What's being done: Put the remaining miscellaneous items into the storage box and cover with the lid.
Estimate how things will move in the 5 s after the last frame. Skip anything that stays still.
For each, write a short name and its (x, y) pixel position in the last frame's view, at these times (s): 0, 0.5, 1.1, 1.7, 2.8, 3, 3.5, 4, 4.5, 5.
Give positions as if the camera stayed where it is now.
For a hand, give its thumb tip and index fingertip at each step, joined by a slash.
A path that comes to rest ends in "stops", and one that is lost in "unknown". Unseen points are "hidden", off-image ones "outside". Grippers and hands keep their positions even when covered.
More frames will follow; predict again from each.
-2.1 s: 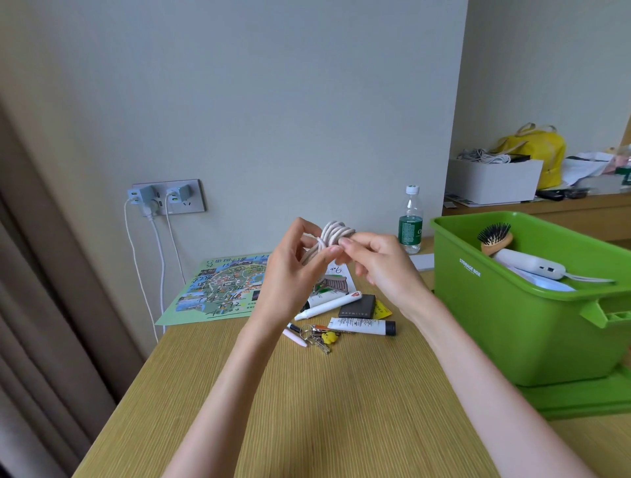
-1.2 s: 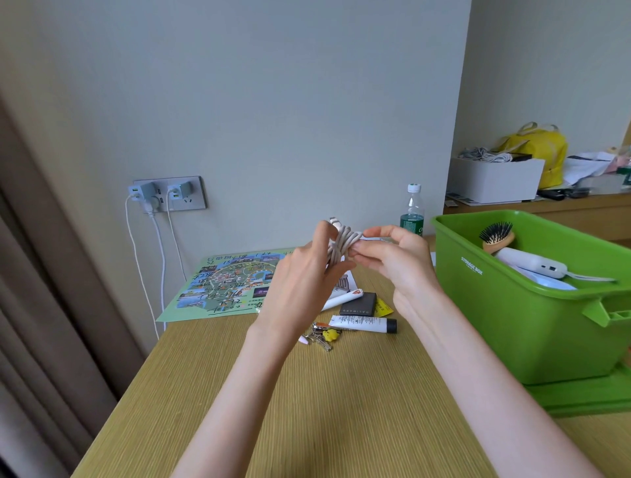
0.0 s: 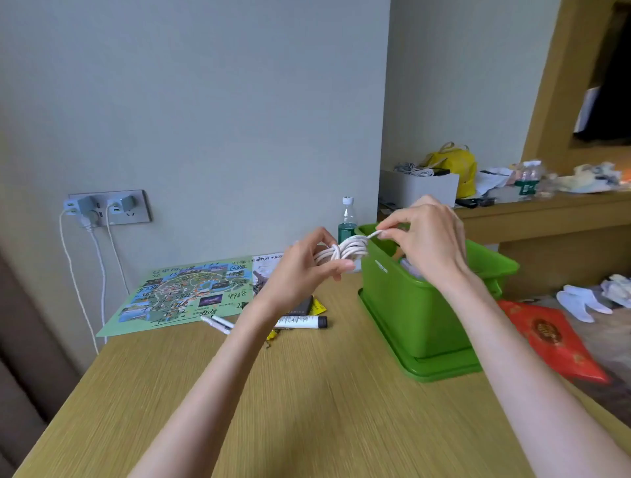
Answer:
white data cable: (344, 249) hidden hidden (424, 271) stops
keys with yellow charm: (270, 336) (270, 336) (270, 336) (270, 336) (227, 317) (203, 320) hidden hidden hidden (336, 265)
white tube with black cap: (301, 321) (301, 321) (301, 321) (289, 324) (282, 293) (269, 298) (269, 301) (312, 281) (331, 234) (435, 208)
white electric toothbrush: (270, 306) (270, 306) (270, 306) (270, 306) (270, 306) (270, 306) (292, 300) (313, 295) (331, 251) (431, 214)
pale pink pen: (216, 325) (216, 325) (216, 325) (216, 325) (216, 325) (216, 325) (216, 325) (206, 358) (247, 315) (361, 228)
white pen with black tip: (223, 321) (223, 321) (223, 321) (223, 321) (223, 321) (223, 321) (223, 321) (236, 299) (248, 279) (347, 213)
left hand: (356, 263)/(335, 256) (443, 276)/(430, 265) (307, 262)/(312, 266) (248, 329)/(251, 325) (222, 282)/(227, 287) (202, 288)/(201, 291) (231, 309)/(201, 316) (219, 320)/(206, 324) (258, 282)/(250, 301) (356, 210)/(357, 226)
right hand: (378, 229)/(378, 222) (469, 267)/(469, 267) (364, 263)/(356, 263) (284, 330)/(284, 309) (275, 300)/(277, 295) (270, 305)/(275, 301) (272, 302)/(270, 291) (301, 286)/(310, 282) (308, 252)/(319, 246) (400, 218)/(421, 209)

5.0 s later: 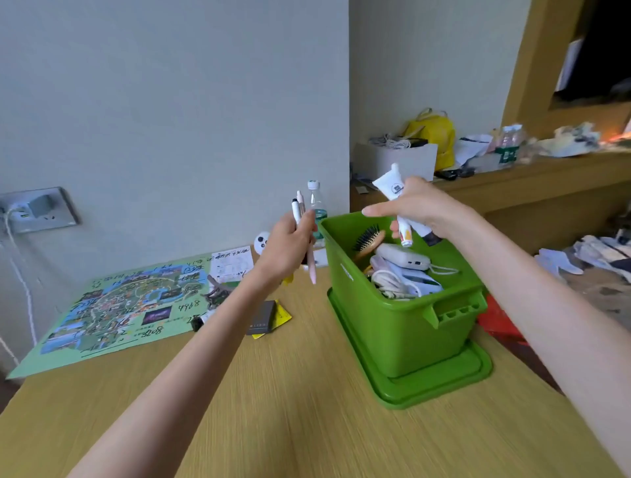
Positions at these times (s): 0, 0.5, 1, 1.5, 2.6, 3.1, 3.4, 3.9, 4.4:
keys with yellow charm: (288, 279) hidden hidden hidden (390, 260) stops
white tube with black cap: (404, 201) (371, 266) stops
white electric toothbrush: (401, 207) (359, 239) stops
pale pink pen: (308, 241) (335, 230) (391, 241) (427, 278) stops
white pen with black tip: (297, 215) (326, 214) (372, 214) (420, 279) stops
small dark flat box: (261, 317) (261, 317) (261, 317) (261, 317) (259, 312) (265, 329) (255, 329) (182, 329) (225, 323)
yellow packet: (279, 316) (279, 316) (279, 316) (279, 316) (277, 318) (265, 317) hidden hidden hidden
white tube with black cap: (204, 319) (204, 319) (204, 319) (204, 319) (204, 319) (204, 319) (204, 319) (204, 319) (236, 302)
mauve hair claw clip: (218, 294) (218, 294) (218, 294) (218, 294) (218, 294) (218, 294) (218, 294) (214, 291) (239, 264)
left hand: (308, 208)/(312, 228) (337, 215)/(335, 238) (390, 206)/(378, 227) (393, 237)/(389, 239) (269, 309)/(235, 309) (275, 329)/(249, 313) (256, 323)/(241, 321) (184, 317)/(178, 317) (224, 314)/(213, 309)
right hand: (364, 215)/(388, 202) (384, 239)/(382, 235) (443, 228)/(437, 217) (449, 241)/(442, 227) (280, 299)/(276, 289) (265, 307)/(266, 297) (254, 289)/(247, 285) (231, 291)/(224, 276) (243, 268)/(235, 270)

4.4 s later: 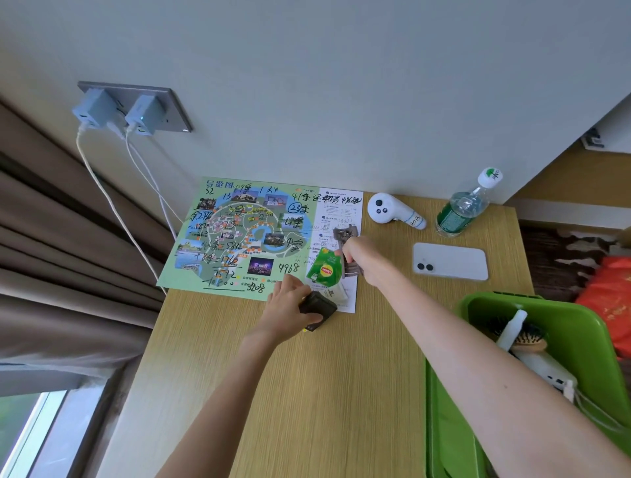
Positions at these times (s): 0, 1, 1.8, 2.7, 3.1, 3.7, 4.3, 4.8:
small dark flat box: (317, 309) (321, 311) (321, 323) (542, 405) outside outside outside outside
yellow packet: hidden hidden (304, 341) (483, 409) (423, 445) outside stops
white tube with black cap: (333, 293) (322, 285) (316, 291) (538, 338) (454, 398) (347, 474) stops
mauve hair claw clip: (348, 247) (324, 246) (538, 325) (573, 413) (372, 414) stops
green tea packet: (326, 267) (315, 270) (490, 338) (522, 390) (328, 387) stops
green plastic storage box: (537, 389) (537, 389) (537, 389) (537, 389) (537, 389) (523, 415) (512, 402) (448, 383)
left hand: (320, 315)/(311, 295) (322, 314)/(314, 302) (323, 335)/(317, 319) (550, 408)/(541, 373) outside (555, 471)/(563, 441) (483, 419)/(471, 386) (406, 390)/(399, 352)
right hand: (351, 260)/(342, 252) (320, 261)/(335, 253) (515, 334)/(513, 321) (579, 441)/(577, 413) outside outside outside (550, 458)/(565, 422)

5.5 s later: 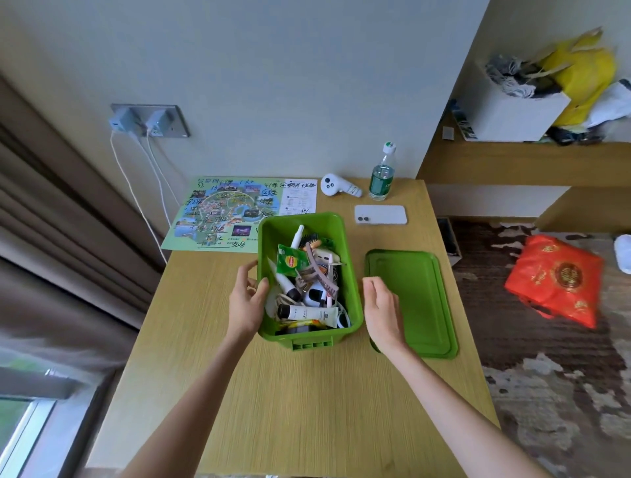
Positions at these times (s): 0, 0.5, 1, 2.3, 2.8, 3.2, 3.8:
green plastic lid: (412, 303) (411, 303) (388, 252) (303, 270) (306, 273) (307, 272) (310, 282)
left hand: (265, 279)/(261, 261) (268, 277)/(262, 261) (266, 277)/(261, 261) (261, 273)/(251, 262) (265, 278)/(255, 263) (265, 274)/(252, 260) (283, 226)/(282, 205)
right hand: (367, 283)/(361, 290) (363, 326)/(377, 321) (403, 287)/(411, 295) (356, 293)/(364, 308) (352, 295)/(361, 289) (347, 285)/(354, 264) (321, 231)/(333, 204)

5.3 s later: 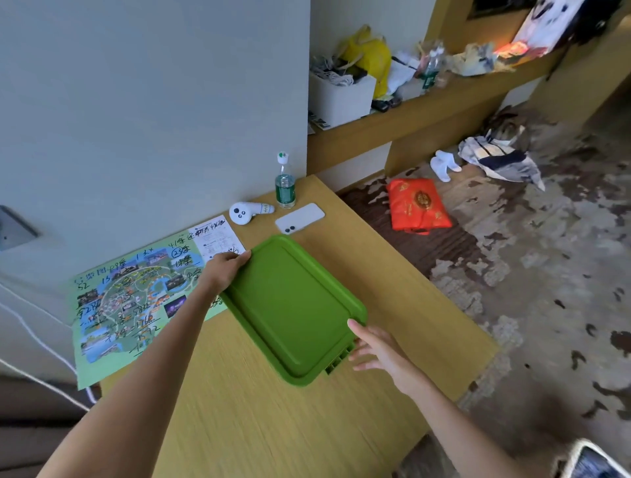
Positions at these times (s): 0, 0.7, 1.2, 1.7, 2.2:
green plastic storage box: (293, 315) (285, 317) (199, 291) (125, 269) (125, 266)
green plastic lid: (292, 306) (287, 299) (192, 276) (109, 255) (107, 250)
left hand: (249, 251)/(246, 261) (226, 260)/(225, 280) (110, 280)/(115, 293) (15, 278)/(29, 294) (23, 273)/(30, 291)
right hand: (348, 325)/(352, 332) (356, 295)/(358, 307) (257, 238)/(257, 242) (162, 209)/(165, 214) (155, 206)/(162, 211)

